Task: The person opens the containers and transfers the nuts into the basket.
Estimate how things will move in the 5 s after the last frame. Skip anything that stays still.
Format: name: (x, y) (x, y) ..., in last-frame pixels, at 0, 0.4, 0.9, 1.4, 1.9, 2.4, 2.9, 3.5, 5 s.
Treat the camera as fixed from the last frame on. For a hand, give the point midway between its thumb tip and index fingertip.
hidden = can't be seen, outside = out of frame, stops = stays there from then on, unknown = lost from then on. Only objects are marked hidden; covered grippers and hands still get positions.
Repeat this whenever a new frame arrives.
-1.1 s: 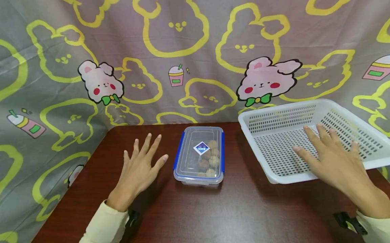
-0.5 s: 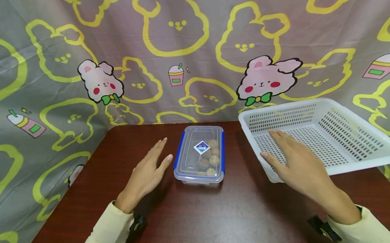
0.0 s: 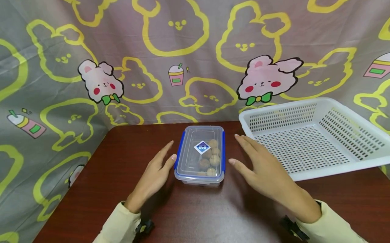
left hand: (173, 147) (174, 148) (177, 148) (181, 148) stops
right hand: (233, 147) (221, 149) (220, 146) stops

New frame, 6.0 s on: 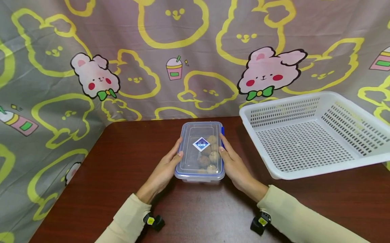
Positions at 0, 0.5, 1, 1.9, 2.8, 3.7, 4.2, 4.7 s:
left hand: (182, 145) (181, 145) (180, 144) (175, 146) (179, 147) (180, 146) (177, 145) (172, 146)

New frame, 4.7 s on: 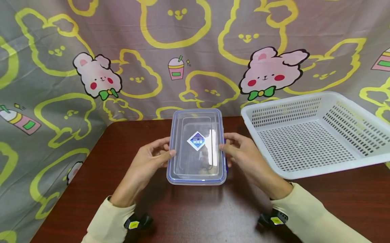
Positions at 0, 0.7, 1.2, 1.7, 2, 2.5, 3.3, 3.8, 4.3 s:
clear plastic lid with blue seal: (197, 145) (182, 142) (168, 139) (163, 152) (157, 155) (149, 158) (140, 159) (140, 161) (142, 163)
left hand: (174, 146) (156, 146) (142, 149) (139, 149) (130, 147) (127, 149) (119, 153) (120, 155) (117, 152)
right hand: (220, 141) (209, 143) (198, 147) (191, 146) (186, 150) (174, 154) (163, 151) (162, 164) (157, 164)

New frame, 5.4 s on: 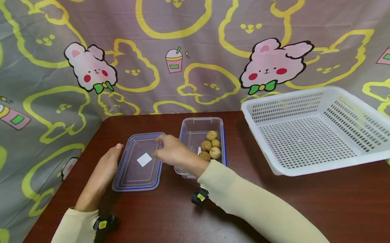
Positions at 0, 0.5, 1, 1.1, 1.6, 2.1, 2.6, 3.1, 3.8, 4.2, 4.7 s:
light tan walnut: (202, 169) (202, 169) (202, 169) (202, 169) (202, 169) (202, 169) (202, 169) (199, 168) (187, 168) stops
left hand: (119, 145) (150, 146) (174, 152) (178, 152) (186, 153) stops
right hand: (153, 148) (170, 147) (189, 151) (192, 151) (196, 155) (195, 158) (194, 159) (192, 161) (188, 164) (187, 167) (186, 168)

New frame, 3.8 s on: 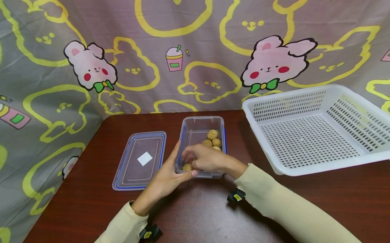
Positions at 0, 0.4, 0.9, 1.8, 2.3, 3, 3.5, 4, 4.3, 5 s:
light tan walnut: (188, 167) (186, 168) (185, 167) (192, 154) (209, 138) (249, 106) (262, 110) (264, 123) (265, 125) (265, 126)
right hand: (188, 164) (187, 167) (187, 168) (189, 154) (207, 138) (247, 104) (261, 110) (261, 123) (262, 125) (264, 127)

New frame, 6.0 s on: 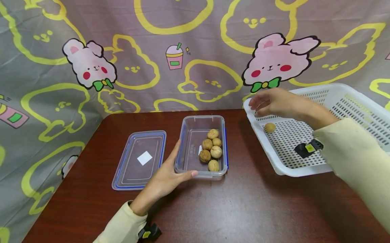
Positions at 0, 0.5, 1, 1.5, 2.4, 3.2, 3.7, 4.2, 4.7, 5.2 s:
darker brown walnut: (205, 155) (205, 155) (205, 155) (205, 155) (196, 158) (189, 166) (185, 166) (185, 165) (193, 155) (207, 141)
right hand: (251, 111) (227, 125) (213, 140) (203, 148) (195, 152) (189, 164) (185, 166) (183, 167) (190, 157) (205, 141)

